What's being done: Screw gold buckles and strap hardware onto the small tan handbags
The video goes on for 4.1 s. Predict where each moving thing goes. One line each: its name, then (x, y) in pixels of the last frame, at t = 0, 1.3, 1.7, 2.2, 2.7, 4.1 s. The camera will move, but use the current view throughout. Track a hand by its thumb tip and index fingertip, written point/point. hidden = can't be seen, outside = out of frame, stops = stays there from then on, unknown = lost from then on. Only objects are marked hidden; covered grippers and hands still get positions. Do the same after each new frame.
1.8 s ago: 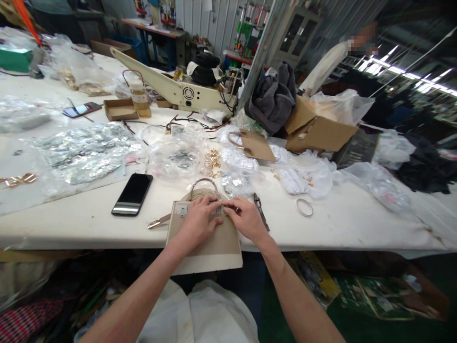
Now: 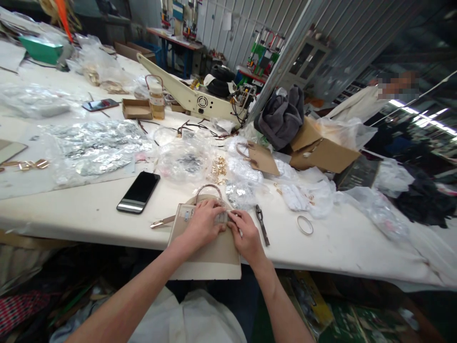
black metal hand tool: (262, 225) (261, 217) (240, 211) (234, 212) (238, 212) (227, 201)
left hand: (222, 225)/(228, 212) (222, 215)/(226, 211) stops
right hand: (233, 223)/(227, 214) (265, 196)/(260, 218) (244, 194)/(242, 212) (239, 198)/(237, 218) (247, 188)/(249, 209) (232, 172)/(240, 189)

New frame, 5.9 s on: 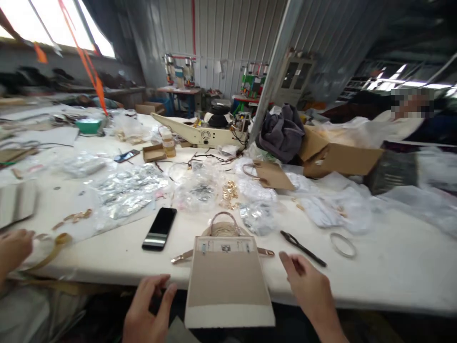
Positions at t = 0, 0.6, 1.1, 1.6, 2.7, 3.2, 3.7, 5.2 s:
beige handbag panel with cream trim: (228, 279) (225, 246) (115, 169) (103, 193) (110, 193) (114, 194) hidden (217, 275)
left hand: (180, 285)/(173, 279) (34, 218)/(22, 251) outside/(26, 247) (171, 265)/(175, 272) outside/(7, 256) outside (153, 252)/(165, 252) (206, 247)/(210, 249)

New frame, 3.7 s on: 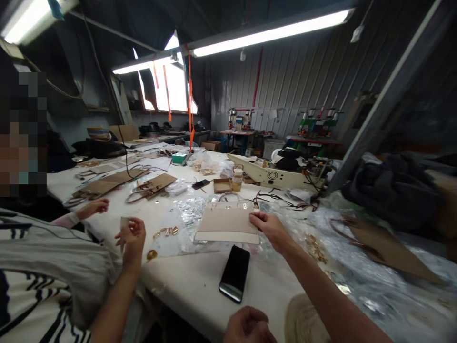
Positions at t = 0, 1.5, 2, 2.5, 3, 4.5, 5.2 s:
left hand: (252, 305)/(256, 310) (316, 333)/(311, 336) (318, 333)/outside outside/(322, 338) outside/(322, 341) outside outside

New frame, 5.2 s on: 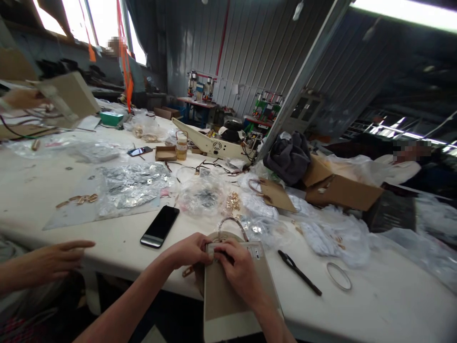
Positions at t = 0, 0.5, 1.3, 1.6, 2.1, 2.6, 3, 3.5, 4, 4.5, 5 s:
beige handbag panel with cream trim: (238, 291) (238, 289) (239, 287) (244, 291) (246, 293) (247, 292) (246, 293) (248, 296) (247, 297) (244, 298) (248, 305)
black metal hand tool: (299, 272) (299, 272) (305, 253) (275, 259) (239, 252) (237, 248) (234, 252) (240, 251) (240, 256) (233, 238) (241, 262)
left hand: (211, 262)/(213, 258) (214, 262)/(213, 259) (216, 258)/(218, 257) (222, 263)/(223, 261) (222, 265)/(224, 263) (221, 264)/(221, 263) (222, 265)/(223, 263) (219, 270)/(218, 267) (222, 270)/(220, 268) stops
right hand: (220, 252)/(213, 249) (217, 260)/(213, 252) (295, 250)/(298, 248) (282, 233)/(281, 246) (244, 228)/(244, 255) (245, 226)/(247, 251) (237, 216)/(242, 240) (244, 219)/(248, 245) (248, 225)/(250, 252) (227, 204)/(236, 226) (243, 241)/(243, 268)

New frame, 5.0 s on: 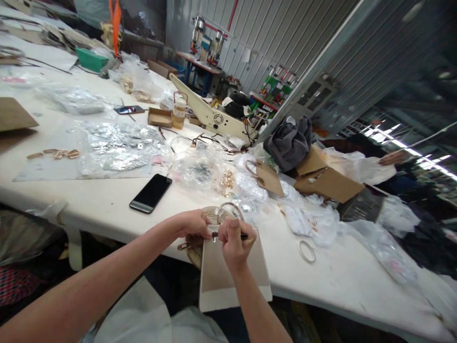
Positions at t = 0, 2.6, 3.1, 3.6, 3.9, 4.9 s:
beige handbag panel with cream trim: (230, 270) (148, 136) stops
black metal hand tool: (231, 235) (277, 244) stops
tan handbag panel with handle: (269, 179) (276, 170) (316, 173) (271, 253) (231, 270) (217, 247)
right hand: (239, 216)/(233, 241) (264, 178)/(263, 177) (345, 156)/(333, 165) (244, 253)/(227, 238) (223, 225)/(201, 222) (236, 187)/(231, 185)

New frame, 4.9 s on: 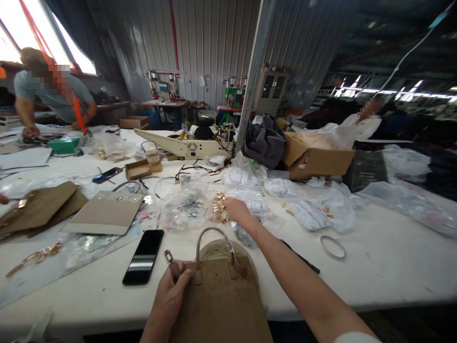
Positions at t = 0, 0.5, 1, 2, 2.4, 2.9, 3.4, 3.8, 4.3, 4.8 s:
tan handbag panel with handle: (220, 307) (216, 313) (217, 319) (214, 331) stops
small gold buckle: hidden (233, 204) (228, 270) (218, 274) (216, 278) (215, 278) (214, 281) stops
left hand: (191, 269)/(191, 271) (193, 265)/(193, 276) (196, 270)/(191, 274) (194, 280)/(195, 265) (194, 279)/(194, 269) (192, 270)/(194, 269) stops
right hand: (229, 210)/(224, 210) (230, 204)/(233, 203) (229, 277)/(222, 263) (221, 280)/(215, 276) (221, 281)/(215, 281) (219, 281)/(212, 282) (218, 285)/(212, 283) (218, 285)/(211, 289) (216, 285)/(217, 293) (216, 283)/(218, 294)

